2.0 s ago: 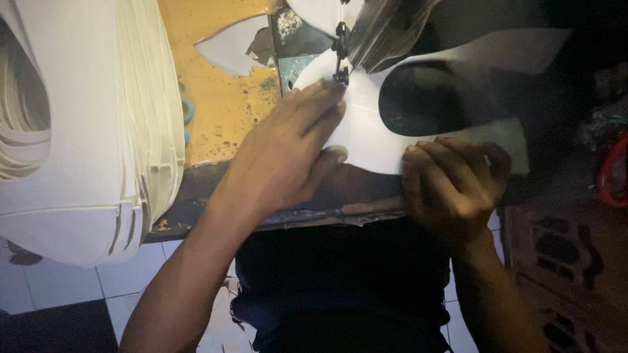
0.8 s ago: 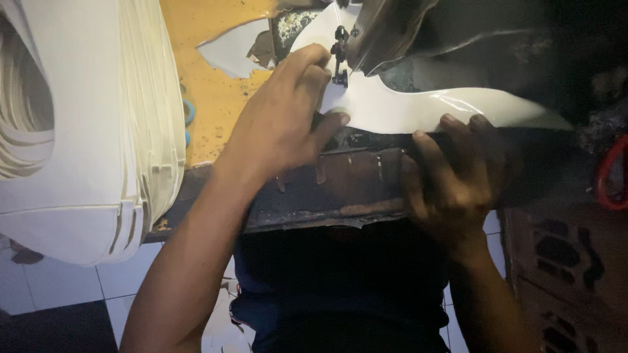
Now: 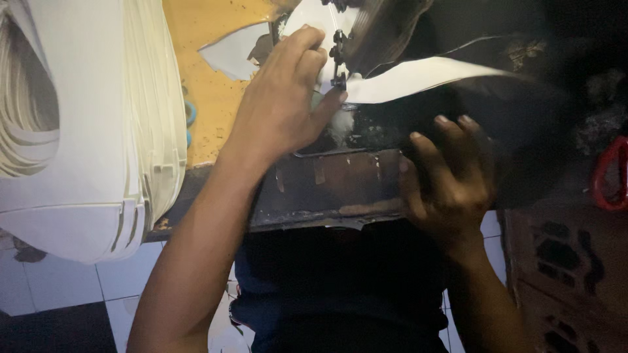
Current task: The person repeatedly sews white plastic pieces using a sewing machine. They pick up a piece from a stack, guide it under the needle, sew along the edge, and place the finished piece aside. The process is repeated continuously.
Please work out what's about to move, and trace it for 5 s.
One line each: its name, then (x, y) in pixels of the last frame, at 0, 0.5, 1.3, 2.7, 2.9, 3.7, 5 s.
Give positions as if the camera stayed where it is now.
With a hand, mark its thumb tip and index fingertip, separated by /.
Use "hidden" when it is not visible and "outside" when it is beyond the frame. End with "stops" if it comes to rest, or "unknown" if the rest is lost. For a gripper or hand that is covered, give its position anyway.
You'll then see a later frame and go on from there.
white U-shaped plastic piece: (375, 88) (379, 79) (300, 32) stops
white U-shaped plastic piece: (77, 174) (77, 174) (85, 148) (341, 163) (349, 151) (356, 143) (357, 136)
left hand: (340, 95)/(319, 63) (340, 95)/(324, 41) (124, 189)/(39, 153) (327, 155)/(332, 131) (331, 153)/(340, 121) (339, 145)/(350, 109) (335, 181)/(336, 130)
right hand: (405, 159)/(418, 139) (408, 157)/(415, 139) (407, 154)/(413, 137) (505, 125)/(538, 95) (453, 152)/(475, 110) (386, 158)/(395, 122) (418, 167)/(426, 162)

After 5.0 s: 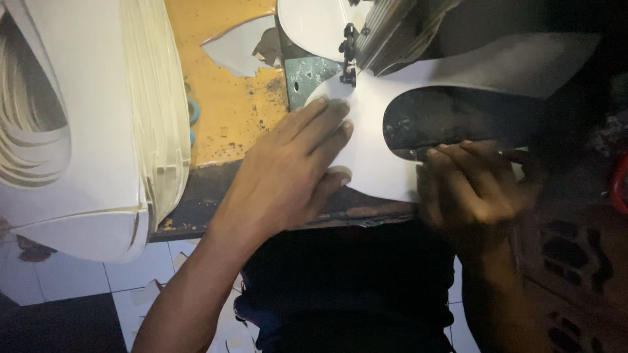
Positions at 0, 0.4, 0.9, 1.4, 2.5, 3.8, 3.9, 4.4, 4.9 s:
white U-shaped plastic piece: (367, 132) (369, 125) (368, 121) (370, 114) (381, 100) (391, 82) (393, 82) (388, 83) (388, 83)
white U-shaped plastic piece: (86, 181) (86, 181) (86, 181) (86, 181) (86, 181) (86, 181) (86, 181) (104, 150) (149, 196)
left hand: (344, 179)/(346, 126) (347, 167)/(347, 115) (348, 152)/(345, 99) (349, 137)/(333, 95) (352, 106)/(331, 70) (343, 107)/(330, 49) (337, 129)/(328, 78) (157, 204)/(59, 171) (226, 277)/(164, 237)
right hand: (427, 165)/(435, 160) (430, 159)/(434, 158) (431, 160)/(432, 154) (432, 164)/(435, 156) (428, 163)/(458, 123) (414, 121)/(447, 72) (415, 120)/(444, 69) (419, 115)/(448, 79) (445, 102)/(467, 77)

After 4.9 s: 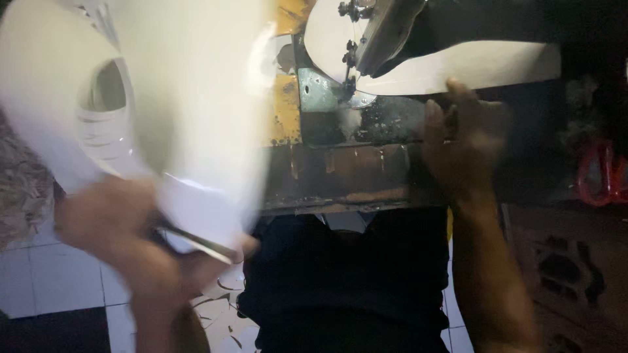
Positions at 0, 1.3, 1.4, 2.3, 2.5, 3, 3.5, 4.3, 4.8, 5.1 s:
white U-shaped plastic piece: (196, 162) (363, 158) (368, 151) (376, 134) (374, 132) (373, 129) (374, 121) (376, 111) (385, 105) (391, 99)
left hand: (250, 237)/(203, 198) (355, 191)/(346, 137) (352, 177)/(346, 129) (356, 149)/(354, 104) (357, 149)/(354, 102) (355, 171)/(355, 129) (357, 159)/(355, 117) (359, 133)/(346, 102) (359, 119)/(339, 91) (360, 111)/(342, 78)
right hand: (436, 110)/(452, 89) (529, 128)/(545, 115) (521, 127)/(550, 115) (391, 160)/(390, 134) (390, 157)/(389, 131) (391, 154)/(391, 126) (393, 162)/(396, 140) (399, 160)/(403, 143) (406, 160)/(409, 136) (408, 161)/(414, 146)

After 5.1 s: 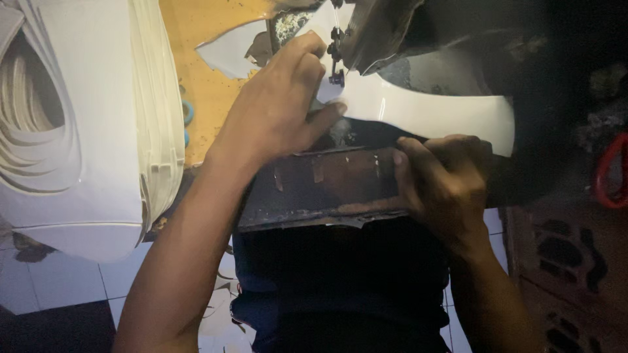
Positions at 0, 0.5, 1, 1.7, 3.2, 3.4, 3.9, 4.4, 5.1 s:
white U-shaped plastic piece: (373, 98) (381, 87) (382, 76) (298, 30) stops
white U-shaped plastic piece: (93, 198) (93, 198) (93, 198) (93, 198) (336, 157) (343, 158) (354, 150) (358, 135) (357, 132)
left hand: (341, 105)/(316, 68) (338, 95)/(310, 70) (336, 95)/(314, 51) (324, 149)/(314, 96) (333, 234)/(342, 197) (333, 185)/(323, 142) (338, 167)/(334, 122) (344, 154)/(337, 107) (328, 181)/(332, 146)
right hand: (398, 158)/(404, 142) (406, 147)/(428, 121) (410, 144)/(439, 115) (485, 75)/(469, 73) (502, 133)/(482, 127) (509, 135)/(495, 129) (482, 172)/(499, 151) (367, 193)/(381, 161) (380, 184)/(396, 154)

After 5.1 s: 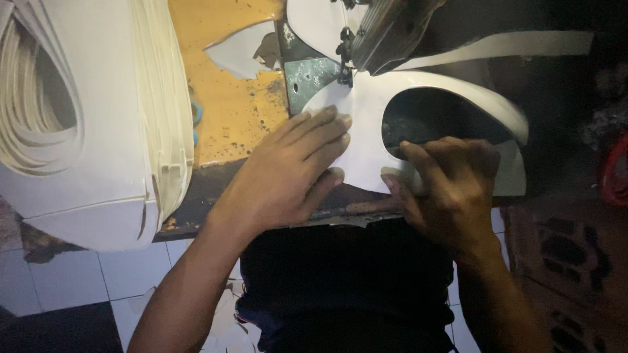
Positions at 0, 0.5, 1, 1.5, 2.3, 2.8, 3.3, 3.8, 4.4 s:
white U-shaped plastic piece: (367, 127) (366, 122) (369, 116) (370, 112) (374, 103) (382, 96) (388, 85) (397, 73) (326, 32)
left hand: (339, 176)/(343, 141) (345, 170)/(345, 134) (348, 156)/(345, 119) (347, 146)/(345, 107) (352, 119)/(328, 85) (352, 103)/(326, 81) (350, 98)/(331, 68) (351, 96)/(331, 43) (286, 171)/(261, 124)
right hand: (389, 180)/(406, 150) (392, 176)/(408, 148) (400, 159)/(416, 129) (404, 160)/(411, 134) (419, 152)/(432, 133) (418, 156)/(433, 134) (420, 153)/(432, 134) (481, 111)/(493, 85) (472, 65)/(508, 24)

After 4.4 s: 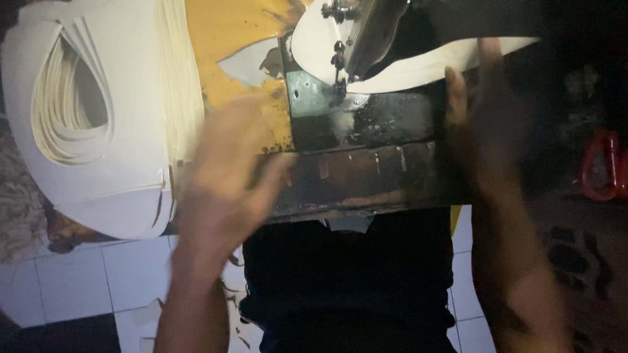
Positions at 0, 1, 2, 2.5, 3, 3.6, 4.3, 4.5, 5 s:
white U-shaped plastic piece: (113, 169) (346, 182) (360, 144) (363, 140) (367, 132) (364, 126) (365, 121) stops
left hand: (286, 166)/(265, 124) (341, 267)/(359, 235) (353, 172)/(346, 118) (358, 166)/(349, 114) (360, 158)/(350, 107) (349, 169)/(345, 135) (351, 159)/(343, 124) (352, 153)/(345, 119) (352, 143)/(343, 106)
right hand: (453, 75)/(481, 40) (443, 126)/(447, 109) (503, 111)/(518, 97) (513, 136)/(538, 111) (434, 168)/(451, 130) (407, 160)/(420, 153) (414, 157)/(420, 152) (416, 160)/(420, 154) (418, 159)/(424, 155)

